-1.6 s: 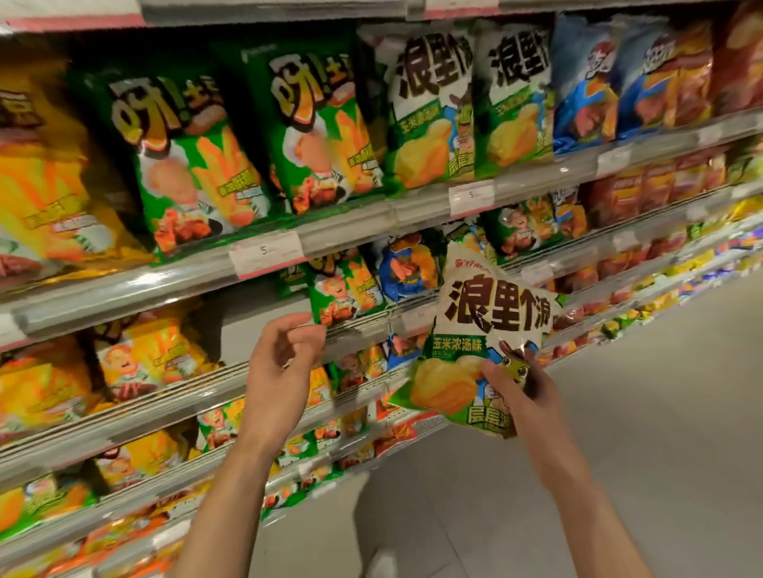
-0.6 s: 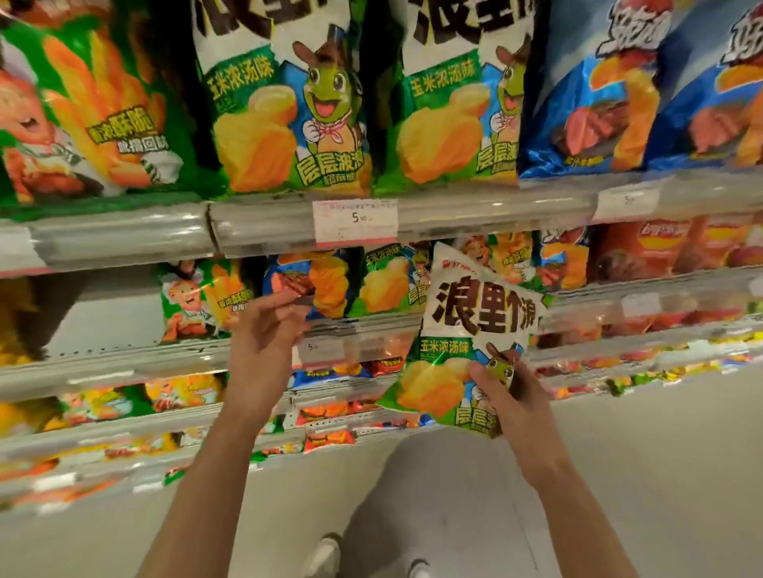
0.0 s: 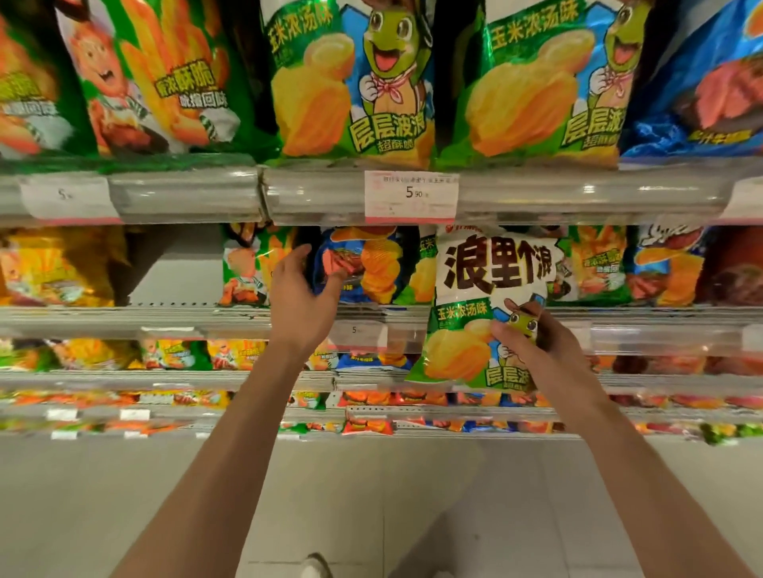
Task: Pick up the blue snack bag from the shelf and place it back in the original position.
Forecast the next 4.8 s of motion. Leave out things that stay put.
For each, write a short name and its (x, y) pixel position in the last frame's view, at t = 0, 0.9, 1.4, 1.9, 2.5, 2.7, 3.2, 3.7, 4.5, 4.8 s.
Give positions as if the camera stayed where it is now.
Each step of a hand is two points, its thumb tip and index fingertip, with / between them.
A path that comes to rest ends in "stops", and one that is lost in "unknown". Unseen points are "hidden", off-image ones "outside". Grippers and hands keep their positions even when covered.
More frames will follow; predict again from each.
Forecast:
white and green corn chip bag: (486, 310) (479, 314) (421, 307) (346, 280) (347, 261) (348, 260) (346, 263) stops
blue snack bag: (364, 265) (362, 263) (272, 281) (246, 296) (247, 296) (252, 293) (253, 297) (240, 301) (233, 343) (306, 361)
left hand: (345, 265)/(311, 248) (355, 237)/(324, 225) (256, 276)/(243, 271) (214, 293)/(207, 278) (211, 286)/(204, 274) (218, 283)/(210, 273) (221, 292)/(210, 279) (211, 309)/(198, 291) (179, 394)/(175, 354) (280, 428)/(253, 396)
right hand: (492, 323)/(496, 309) (485, 331)/(495, 318) (426, 320)/(440, 303) (349, 274)/(375, 264) (349, 251)/(388, 236) (346, 266)/(395, 225) (347, 280)/(370, 231) (350, 286)/(373, 246) (437, 403)/(430, 396) (569, 434)/(555, 429)

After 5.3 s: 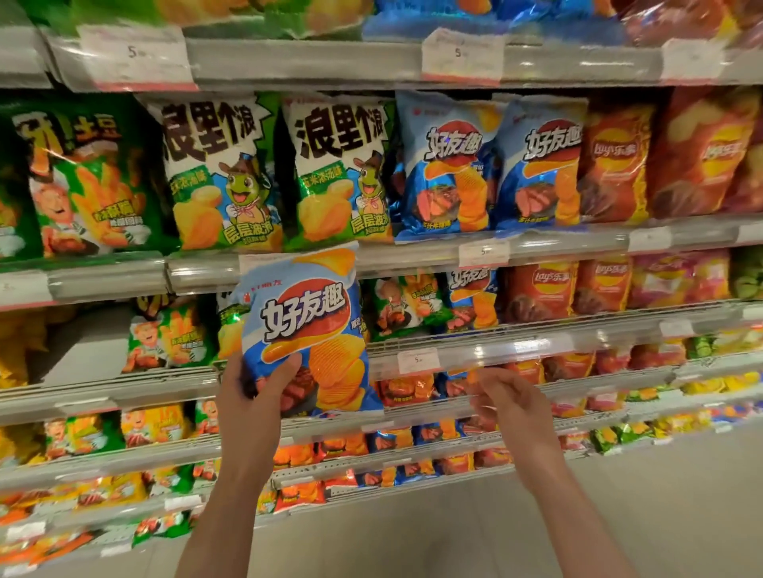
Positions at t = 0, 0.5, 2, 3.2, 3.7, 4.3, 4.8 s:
blue snack bag: (303, 334) (337, 319) (332, 340) (355, 341) (413, 310) stops
green potato stick bag: (405, 305) (405, 305) (406, 305) (454, 323) (496, 321) stops
left hand: (291, 360)/(275, 343) (335, 336)/(311, 323) (323, 353)/(308, 343) (352, 351)/(335, 344) (405, 308)/(392, 315) (405, 299)/(392, 298) (423, 311)/(388, 283)
right hand: (483, 378)/(477, 377) (499, 356)/(493, 357) (402, 297)/(435, 284) (460, 343)/(462, 318) (502, 340)/(505, 314) (499, 341)/(501, 319) (495, 342)/(499, 318)

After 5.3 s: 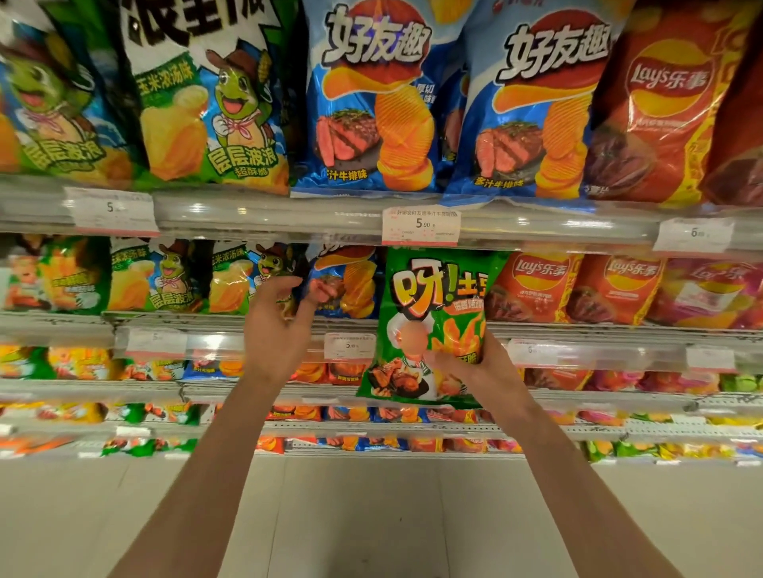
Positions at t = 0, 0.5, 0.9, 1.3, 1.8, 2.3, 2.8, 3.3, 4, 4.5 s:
green potato stick bag: (432, 327) (380, 346) (273, 345) (29, 347) outside outside outside outside outside outside
left hand: (312, 293)/(300, 283) (232, 379)/(218, 367) (26, 412)/(16, 393) outside outside outside outside outside outside outside
right hand: (427, 357)/(444, 327) (377, 391)/(388, 354) (250, 396)/(274, 353) outside/(23, 364) outside outside outside outside outside outside

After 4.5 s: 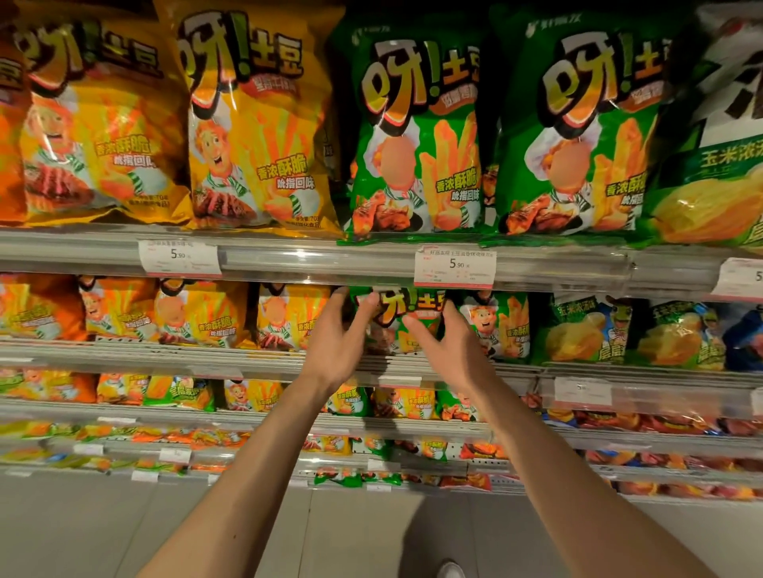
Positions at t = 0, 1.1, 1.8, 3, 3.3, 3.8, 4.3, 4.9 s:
left hand: (374, 294)/(362, 292) (330, 341)/(317, 300) (328, 333)/(314, 298) (58, 489)/(57, 477) outside outside outside outside
right hand: (409, 316)/(421, 318) (464, 346)/(480, 320) (462, 348)/(474, 316) (275, 401)/(272, 394) (211, 409)/(209, 404) (41, 445)/(10, 466) (30, 402)/(32, 405) (42, 410)/(28, 418)

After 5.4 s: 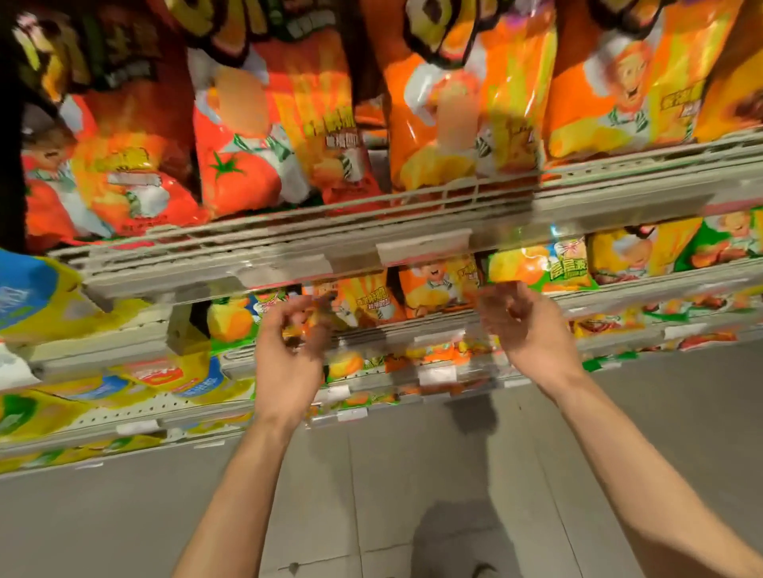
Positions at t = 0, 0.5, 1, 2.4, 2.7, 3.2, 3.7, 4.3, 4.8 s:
orange potato stick bag: (355, 300) (355, 300) (356, 272) (457, 277) (455, 278) (441, 285) (463, 282) (495, 263) (527, 255)
white and green corn chip bag: (539, 263) (539, 263) (539, 263) (536, 246) (536, 245) (547, 278) (580, 316) (596, 316) (631, 327)
left hand: (324, 319)/(317, 305) (350, 296)/(325, 281) (357, 286)/(315, 253) (436, 274)/(418, 243) (432, 279)/(414, 248) (420, 285)/(393, 248) (440, 282)/(409, 247) (484, 263)/(455, 234) (514, 257)/(481, 222)
right hand: (486, 303)/(483, 304) (427, 268)/(443, 241) (426, 268)/(441, 240) (553, 238)/(569, 244) (558, 232)/(570, 229) (583, 255)/(587, 247) (618, 299)/(610, 288) (652, 317)/(648, 269) (676, 317)/(656, 312)

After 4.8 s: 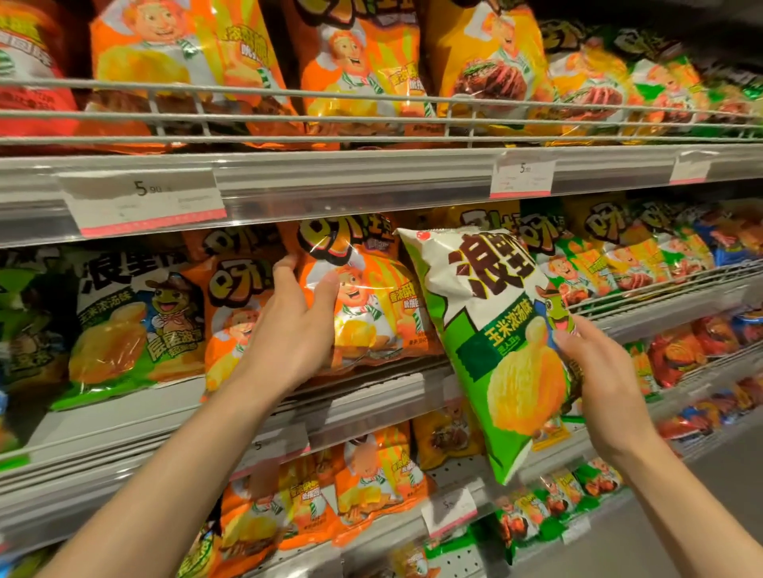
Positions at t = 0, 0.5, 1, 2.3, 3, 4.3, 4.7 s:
orange potato stick bag: (361, 290) (373, 282) (377, 294) stops
white and green corn chip bag: (501, 340) (492, 330) (475, 328) (69, 336) stops
left hand: (332, 273)/(296, 254) (345, 283)/(317, 254) (344, 285)/(345, 265) (54, 325)/(18, 281) (124, 346)/(109, 301) (114, 338)/(110, 325) (28, 209)/(0, 183)
right hand: (553, 334)/(529, 331) (535, 329)/(526, 325) (521, 324)/(522, 309) (237, 358)/(265, 310) (244, 356)/(259, 309) (330, 333)/(337, 331) (436, 261)/(434, 276)

